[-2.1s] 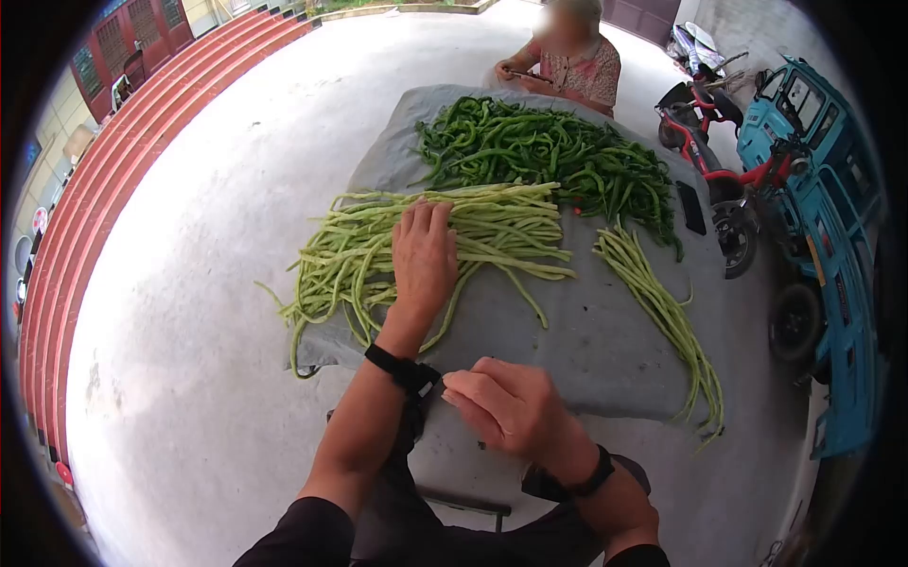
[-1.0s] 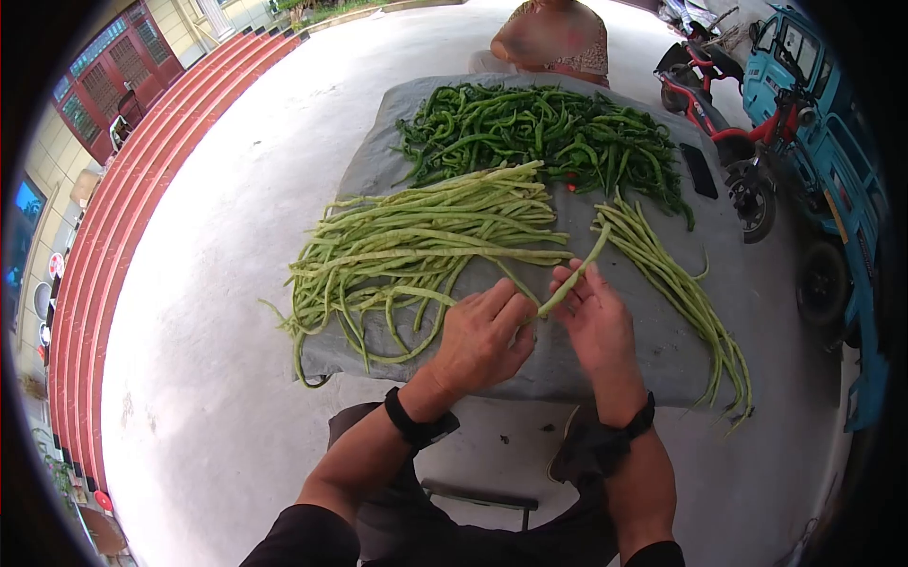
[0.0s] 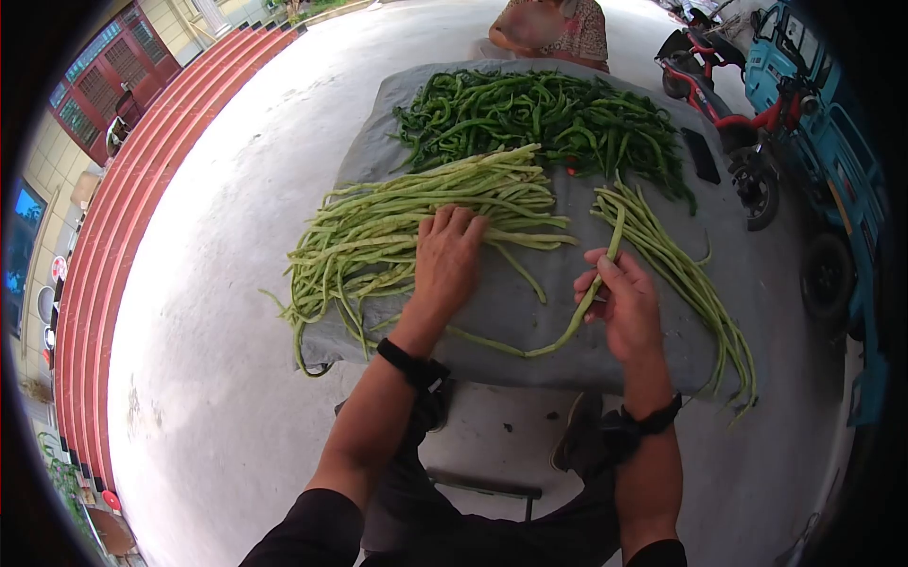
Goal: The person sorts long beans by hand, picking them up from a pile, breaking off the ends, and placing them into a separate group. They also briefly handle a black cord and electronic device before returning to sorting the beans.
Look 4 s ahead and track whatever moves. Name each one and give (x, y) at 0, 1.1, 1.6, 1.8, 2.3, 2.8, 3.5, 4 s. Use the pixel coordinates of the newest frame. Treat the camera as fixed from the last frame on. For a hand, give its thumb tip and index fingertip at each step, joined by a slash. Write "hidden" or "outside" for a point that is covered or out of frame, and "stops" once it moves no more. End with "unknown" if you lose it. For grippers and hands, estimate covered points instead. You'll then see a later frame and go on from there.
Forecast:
light green long bean: (556, 343) (548, 353) (538, 358) (533, 356) (530, 345) (538, 340) (548, 319) (551, 304)
pale green long bean: hidden (429, 240) (426, 257) (428, 266) (440, 277) (451, 285) (461, 280) (495, 259)
left hand: (474, 247)/(485, 222) (476, 242)/(480, 227) (497, 248)/(489, 235) (513, 260)/(502, 249) (524, 306)/(520, 290) (521, 315)/(519, 299) (529, 289)/(520, 278) (509, 271)/(500, 259)
right hand: (605, 257)/(591, 257) (594, 264)/(581, 271) (574, 275)/(563, 274) (570, 278)/(561, 271) (578, 277)/(561, 260) (591, 258)/(576, 252) (607, 253)/(596, 243) (638, 245)/(625, 235)

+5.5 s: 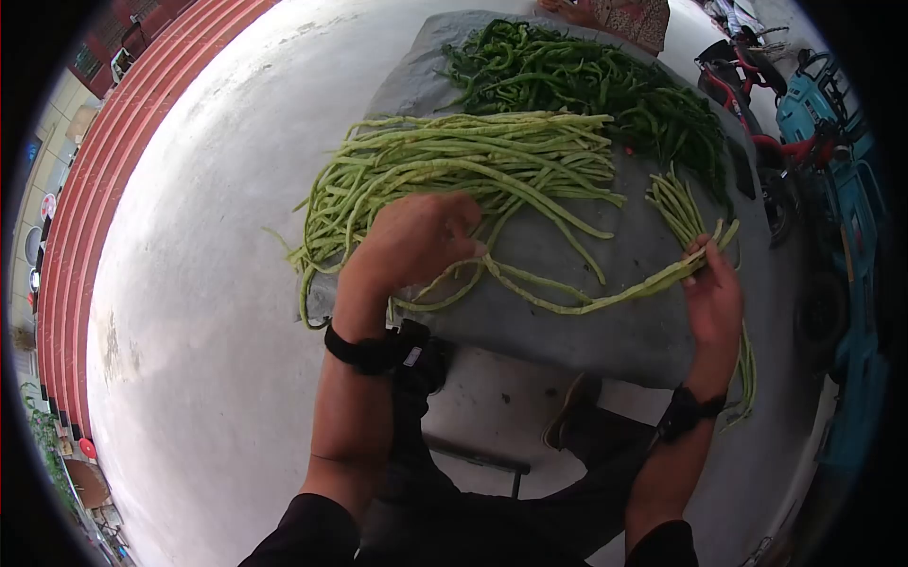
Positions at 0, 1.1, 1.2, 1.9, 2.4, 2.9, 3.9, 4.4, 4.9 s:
light green long bean: (596, 303) (657, 330) (655, 330) (659, 349) (651, 349) (636, 333) (632, 330) (639, 280) (642, 280)
pale green long bean: (582, 309) (643, 340) (638, 342) (648, 358) (643, 366) (635, 356) (625, 349) (641, 283) (644, 284)
pale green long bean: hidden hidden hidden (496, 197) (498, 193) (549, 220) (579, 260) (629, 278) (632, 280)
left hand: (475, 252)/(470, 222) (550, 247)/(550, 239) (556, 242)/(559, 234) (551, 199)/(559, 183) (542, 195)/(543, 177) (611, 230)/(606, 218) (641, 275)/(645, 245) (660, 296)/(660, 277) (657, 295)/(659, 276)
right hand: (715, 243)/(701, 237) (751, 269)/(732, 264) (750, 266)/(730, 260) (721, 271)/(699, 273) (688, 273)/(668, 275) (680, 253)/(666, 248) (702, 249)/(695, 240) (710, 252)/(702, 240) (713, 254)/(702, 240)

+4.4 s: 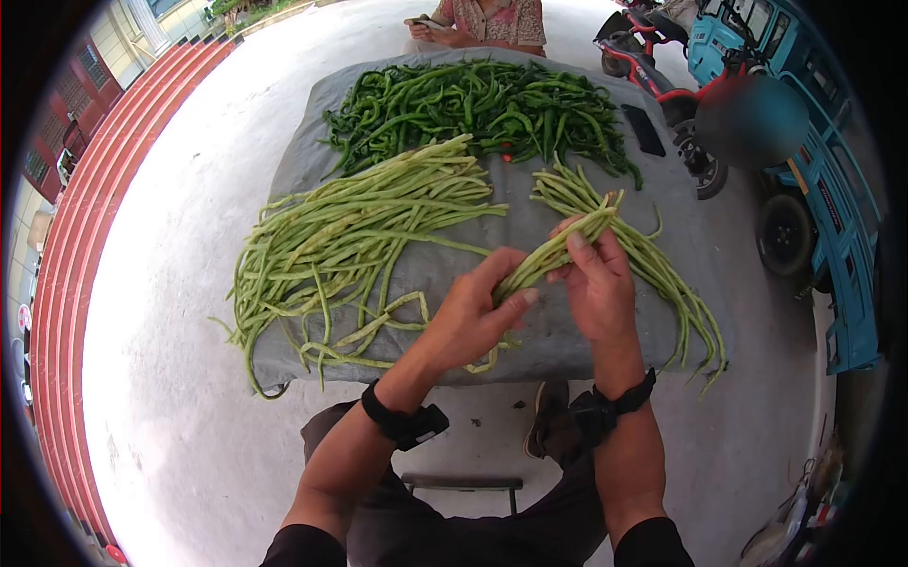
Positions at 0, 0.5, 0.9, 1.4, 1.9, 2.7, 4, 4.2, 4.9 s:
light green long bean: (508, 288) (510, 287) (518, 283) (532, 292) (531, 296) (548, 259) (598, 266) (600, 268) (647, 286)
pale green long bean: (511, 291) (512, 290) (521, 285) (535, 293) (534, 298) (548, 263) (598, 270) (600, 272) (649, 296)
pale green long bean: (497, 289) (498, 290) (513, 283) (528, 290) (526, 293) (541, 257) (591, 265) (593, 268) (641, 284)
left hand: (535, 296)/(535, 277) (533, 296)/(533, 276) (530, 293)/(529, 271) (539, 306)/(539, 273) (528, 323)/(526, 293) (506, 296)/(502, 276) (454, 300)/(461, 263) (455, 305)/(465, 265) (465, 265)/(464, 241)
right hand: (580, 235)/(568, 226) (577, 236)/(565, 226) (574, 230)/(561, 231) (576, 234)/(565, 238) (608, 224)/(594, 225) (696, 220)/(681, 214) (749, 241)/(735, 232) (751, 241)/(739, 233) (742, 230)/(734, 222)

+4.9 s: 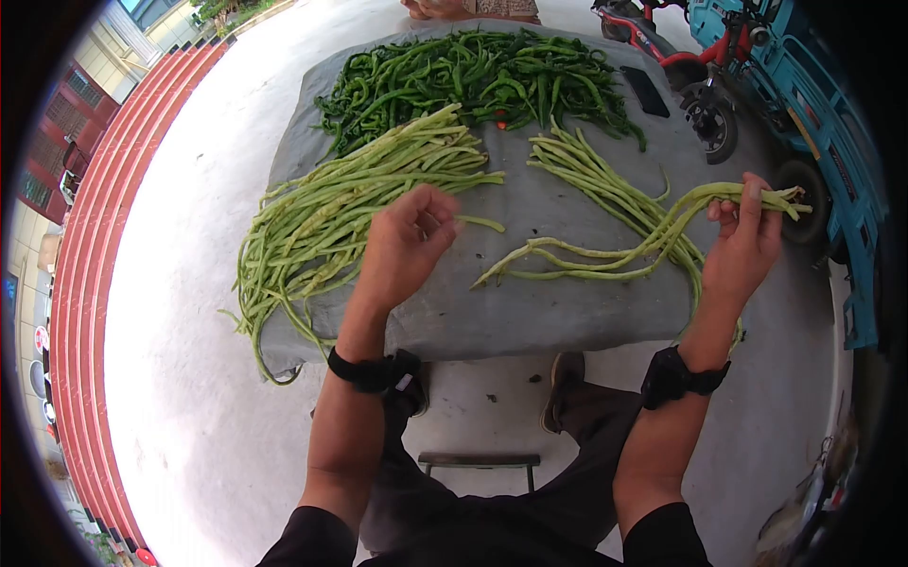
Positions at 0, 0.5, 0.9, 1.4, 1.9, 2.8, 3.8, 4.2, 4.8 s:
light green long bean: (653, 248) (552, 221) (542, 221) (516, 217) (521, 221) (497, 173) (647, 210) (649, 221) hidden
pale green long bean: (655, 259) (555, 221) (545, 221) (516, 217) (521, 225) (497, 177) (646, 213) (648, 224) hidden
pale green long bean: (645, 247) (551, 217) (541, 217) (514, 211) (520, 215) (497, 167) (647, 206) (650, 217) hidden
left hand: (456, 234)/(454, 211) (547, 256)/(541, 206) (545, 248)/(540, 200) (537, 232)/(532, 197) (447, 181)/(449, 153) (259, 169)/(276, 145) (581, 149)/(573, 147) (560, 149)/(523, 116) (459, 180)/(457, 167)
right hand: (751, 185)/(742, 177) (534, 225)/(549, 208) (525, 231)/(536, 205) (538, 226)/(533, 201) (576, 290)/(579, 187) (619, 232)/(630, 203) (719, 280)/(726, 262) (715, 288)/(724, 266) (699, 246)/(706, 233)

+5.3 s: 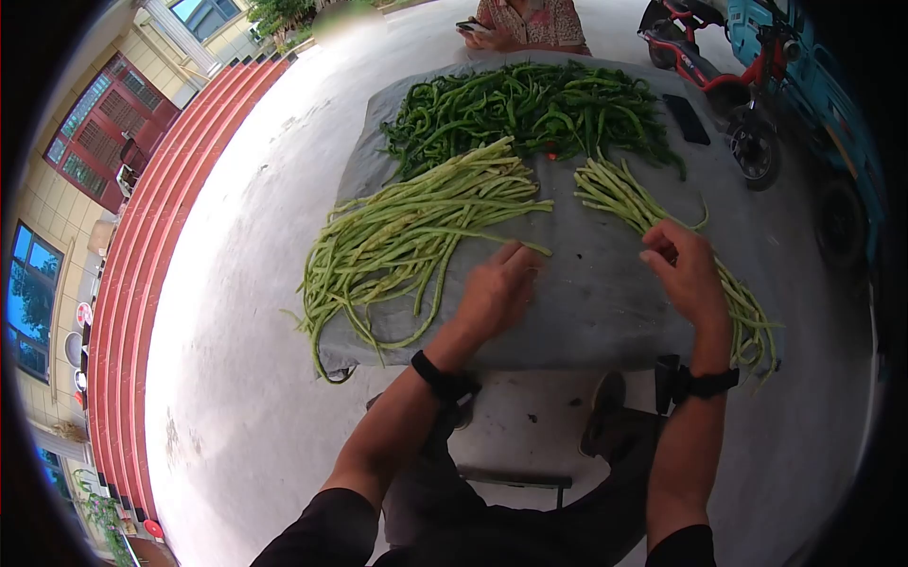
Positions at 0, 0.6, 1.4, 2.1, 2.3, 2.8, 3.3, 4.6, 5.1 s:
slender green long bean: (448, 252) (444, 271) (435, 285) (438, 288) (439, 292) (466, 283) stops
left hand: (527, 277)/(536, 263) (488, 257)/(496, 234) (534, 259)/(535, 247) (544, 267)/(541, 251) (543, 267)/(541, 250) (539, 261)/(537, 250) (542, 264)/(540, 257) (549, 274)/(543, 269) (550, 278)/(544, 271)
right hand: (647, 255)/(654, 244) (626, 264)/(630, 250) (573, 247)/(566, 236) (563, 248)/(559, 243) (573, 238)/(570, 239) (622, 210)/(619, 218) (597, 217)/(597, 222) (596, 220)/(596, 230) (616, 210)/(612, 218)

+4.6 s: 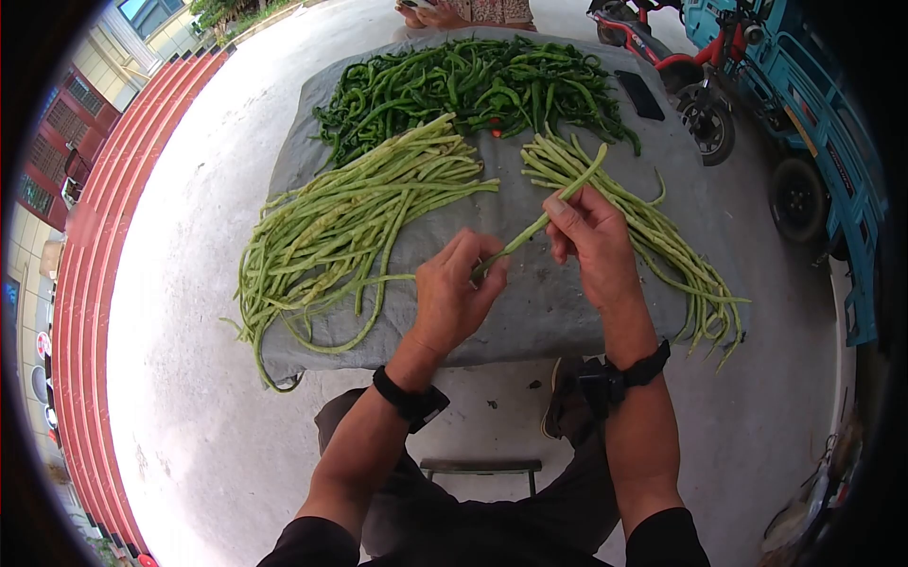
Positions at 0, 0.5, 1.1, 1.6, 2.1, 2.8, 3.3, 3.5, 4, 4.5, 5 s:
slender green long bean: (414, 276) (412, 278) (408, 274) (435, 282) (433, 291) (459, 290) (470, 270) (459, 268) (466, 275) (469, 283) (467, 285)
light green long bean: hidden hidden hidden hidden (315, 210) (393, 224) (434, 247) (452, 276) (459, 285) (461, 295) (459, 298)
left hand: (500, 261)/(493, 256) (502, 266)/(495, 259) (473, 246)/(465, 229) (358, 205)/(337, 177) (343, 207)/(337, 193) (435, 214)/(429, 206) (469, 242)/(471, 226) (495, 265)/(495, 251) (514, 262)/(512, 241) (516, 262)/(517, 255) (514, 263)/(510, 256)
right hand: (552, 200)/(551, 211) (575, 189)/(570, 197) (588, 182)/(581, 189) (586, 185)/(578, 191) (574, 192)/(571, 196) (568, 198)/(561, 197) (576, 195)/(565, 184) (585, 189)/(573, 182) (582, 194)/(563, 187) (573, 199)/(556, 187) (565, 201)/(553, 189)

